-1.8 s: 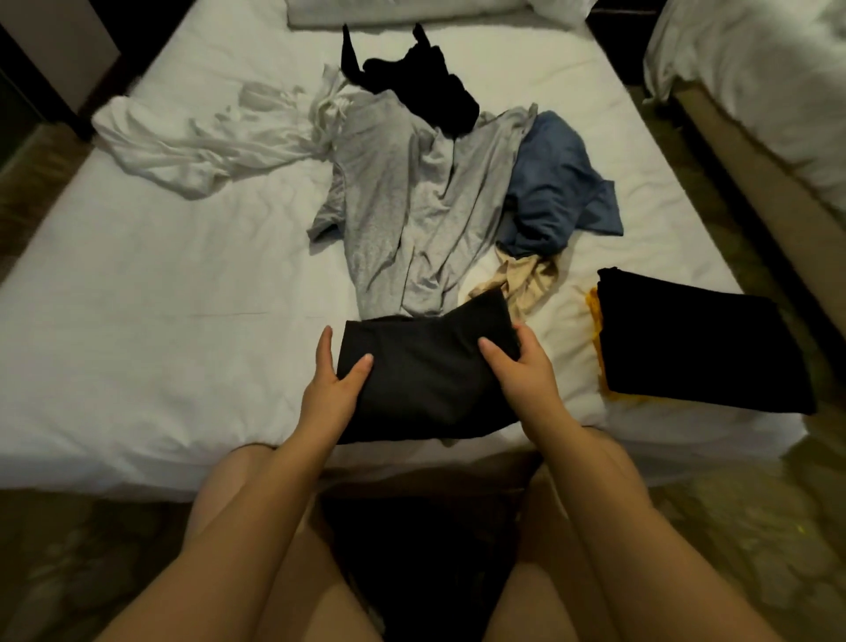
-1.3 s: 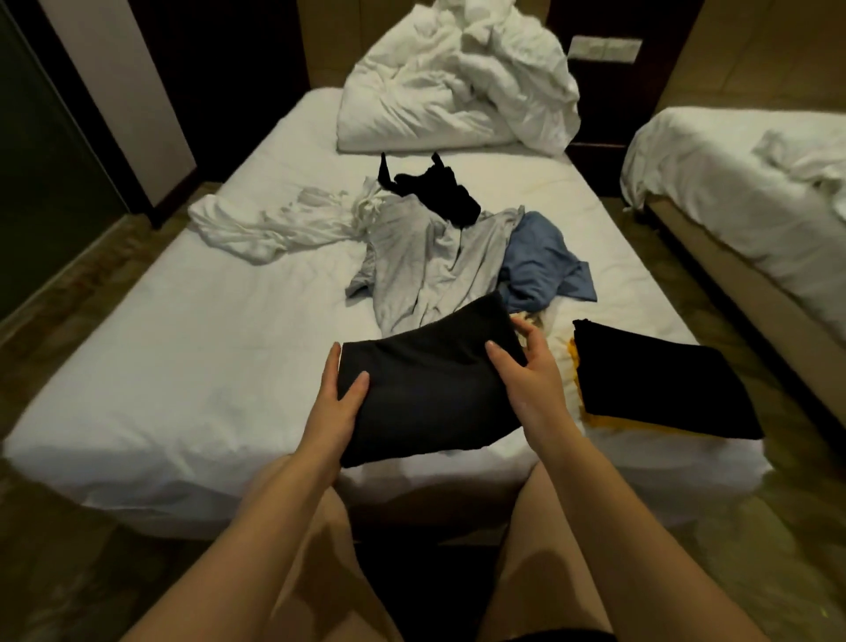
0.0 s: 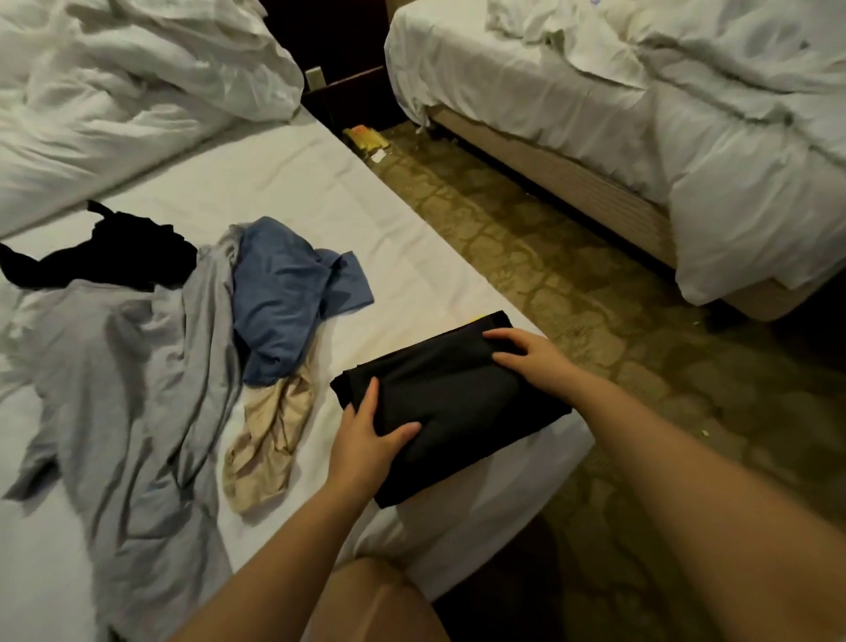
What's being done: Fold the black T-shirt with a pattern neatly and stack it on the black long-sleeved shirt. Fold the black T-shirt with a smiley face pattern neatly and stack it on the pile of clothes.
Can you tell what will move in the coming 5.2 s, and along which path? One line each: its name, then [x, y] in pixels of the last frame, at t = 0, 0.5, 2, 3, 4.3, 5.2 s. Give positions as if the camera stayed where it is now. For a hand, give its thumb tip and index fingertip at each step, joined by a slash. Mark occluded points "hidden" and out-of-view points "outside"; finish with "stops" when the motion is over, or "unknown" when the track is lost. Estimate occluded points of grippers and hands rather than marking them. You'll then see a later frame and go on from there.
light gray shirt: [126, 417] [126, 417] [126, 417] [90, 475] [91, 608] outside
left hand: [415, 415]/[370, 369] [438, 397]/[419, 355] outside/[60, 641] [13, 563]/[67, 543] outside outside
right hand: [491, 356]/[479, 335] [433, 374]/[430, 337] [118, 627]/[150, 557] outside outside outside

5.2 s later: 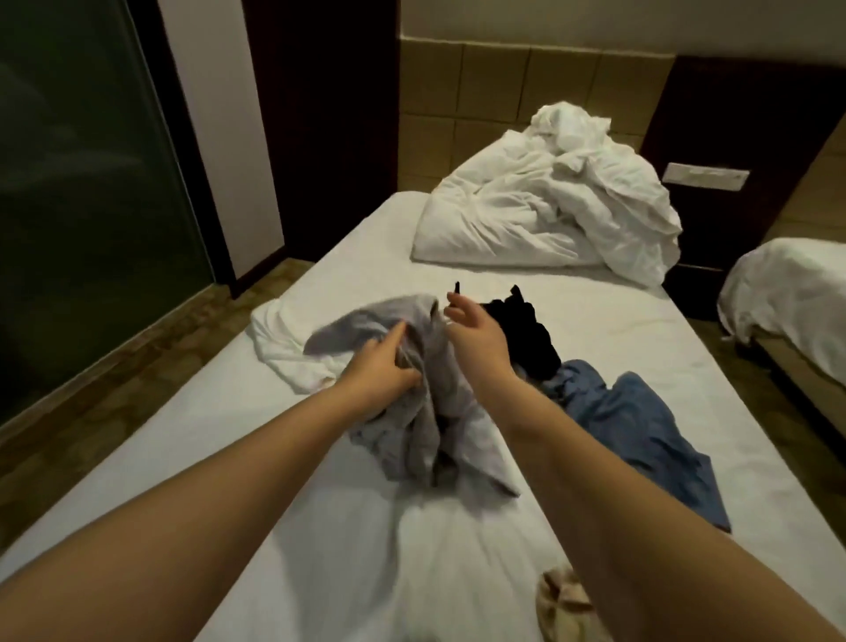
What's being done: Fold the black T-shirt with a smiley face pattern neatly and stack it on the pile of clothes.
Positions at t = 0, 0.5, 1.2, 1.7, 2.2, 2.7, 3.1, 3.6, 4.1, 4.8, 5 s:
light gray shirt: [416, 390] [383, 404] stops
black smiley face T-shirt: [522, 331] [522, 331] [496, 319] [499, 315] [572, 434] outside outside outside [602, 575] [607, 537] [545, 639]
left hand: [417, 367]/[402, 318] [483, 344]/[480, 315] [495, 358]/[482, 329] [478, 366]/[463, 335] [548, 355]/[542, 340] [787, 579]/[766, 513] [495, 381]/[516, 364] [613, 395]/[613, 402] [488, 117]/[464, 137] [369, 161]/[363, 189] [568, 259]/[520, 276]
right hand: [447, 331]/[445, 298] [511, 345]/[522, 326] [514, 342]/[517, 337] [518, 322]/[515, 316] [632, 280]/[656, 258] outside outside outside/[602, 477] outside/[841, 242] outside [755, 521]/[749, 310]

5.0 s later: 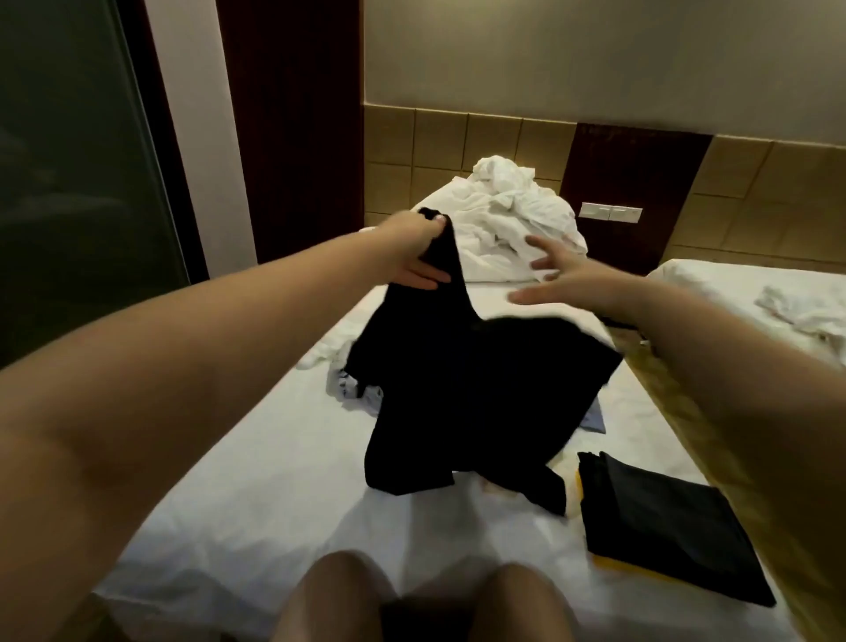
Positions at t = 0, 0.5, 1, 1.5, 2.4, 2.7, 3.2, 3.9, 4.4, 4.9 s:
black smiley face T-shirt: [456, 377] [458, 375] [476, 409] [469, 413] [459, 398] [498, 384] [493, 354] [517, 246] [512, 263] [511, 238]
left hand: [446, 216]/[437, 231] [466, 277]/[443, 234] [435, 285]/[443, 282] [454, 293]/[449, 270] [493, 242]/[483, 229] [456, 309]/[462, 300] [386, 237]/[398, 235] outside/[383, 5] outside/[365, 58] outside
right hand: [503, 289]/[519, 241] [486, 239]/[478, 240] [516, 309]/[524, 285] [475, 281]/[461, 273] [467, 256]/[463, 257] [489, 207]/[481, 214] [648, 134]/[632, 150] outside/[712, 14] [719, 56]/[697, 92] outside

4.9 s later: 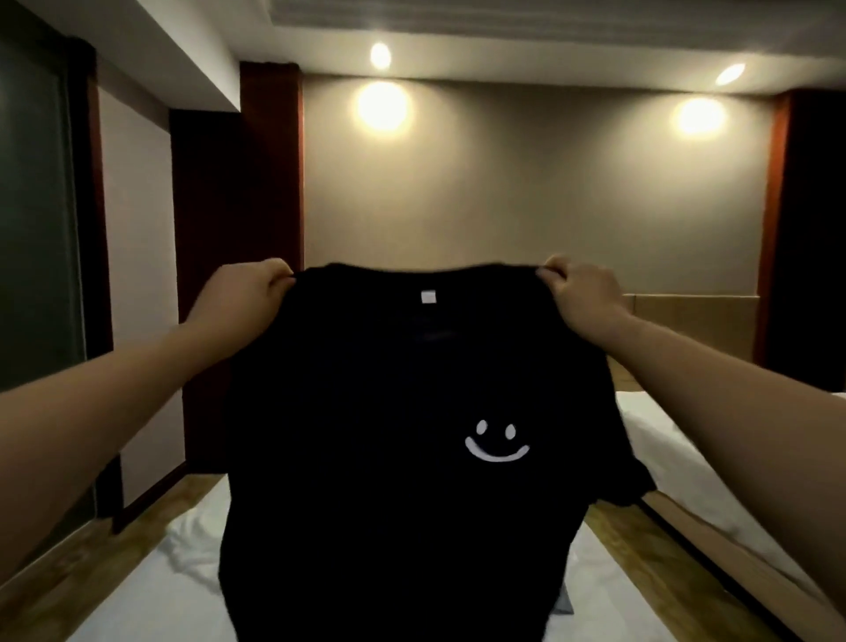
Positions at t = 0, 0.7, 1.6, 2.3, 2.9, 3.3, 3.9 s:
black smiley face T-shirt: [416, 450] outside outside [379, 637] [399, 534] [406, 541] [411, 533]
left hand: [289, 267]/[296, 276] [379, 477]/[386, 480] [368, 538]/[397, 534] [400, 467]/[421, 478] [405, 414]/[409, 401] [390, 424]/[403, 419] [373, 455]/[387, 459]
right hand: [542, 263]/[540, 269] [423, 471]/[413, 488] [388, 555]/[370, 542] [395, 489]/[401, 463] [394, 401]/[413, 388] [405, 404]/[415, 383] [449, 361]/[457, 350]

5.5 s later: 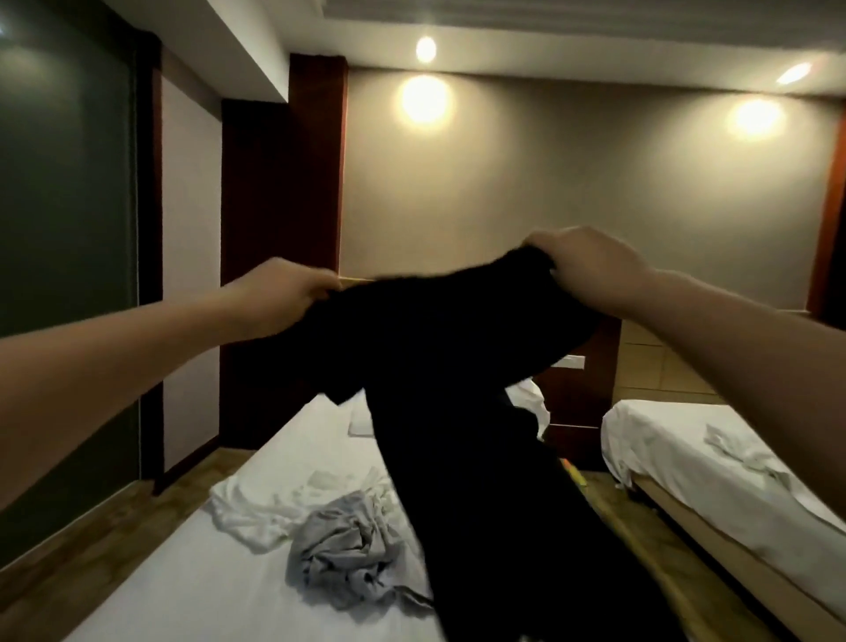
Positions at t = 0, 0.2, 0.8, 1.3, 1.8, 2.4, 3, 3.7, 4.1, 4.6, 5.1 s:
black smiley face T-shirt: [469, 430] [463, 426] [456, 449] [433, 464] [452, 462] [467, 440] [487, 482] [451, 330] [428, 462] outside outside
left hand: [324, 278]/[340, 284] [318, 275]/[335, 284] [326, 300]/[324, 293] [313, 315]/[314, 306] [310, 300]/[304, 298] [344, 319]/[342, 316] [335, 338]/[347, 341] [375, 264]/[373, 262] [319, 452]/[318, 443] outside outside
right hand: [555, 250]/[530, 238] [553, 268]/[529, 254] [519, 259]/[518, 234] [513, 375]/[530, 345] [535, 259]/[521, 243] [554, 280]/[536, 276] [545, 297]/[542, 295] [520, 251]/[518, 251] [516, 427]/[524, 427] outside outside

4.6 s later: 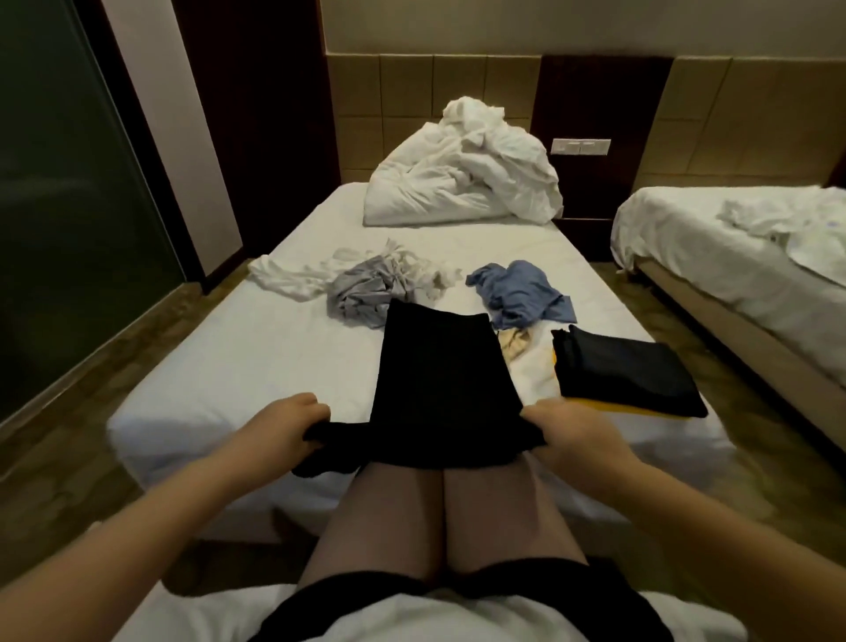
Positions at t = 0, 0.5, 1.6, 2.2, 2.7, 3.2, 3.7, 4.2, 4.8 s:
black smiley face T-shirt: [439, 390] [441, 440] [436, 432] [435, 436] [435, 436] [438, 433] [437, 414] [438, 434] [433, 431]
left hand: [322, 433]/[318, 431] [298, 509]/[311, 494] [347, 494]/[316, 471] [373, 536]/[377, 453] [389, 540]/[382, 468] [388, 531]/[393, 494] [387, 494]/[391, 466] [379, 576]/[408, 524] [378, 508]/[398, 499]
right hand: [523, 439]/[525, 436] [552, 533]/[549, 519] [385, 521]/[372, 486] [430, 454]/[446, 440] [450, 451]/[446, 442] [449, 467]/[456, 464] [409, 466]/[410, 429] [366, 581]/[400, 554] [437, 542]/[425, 519]

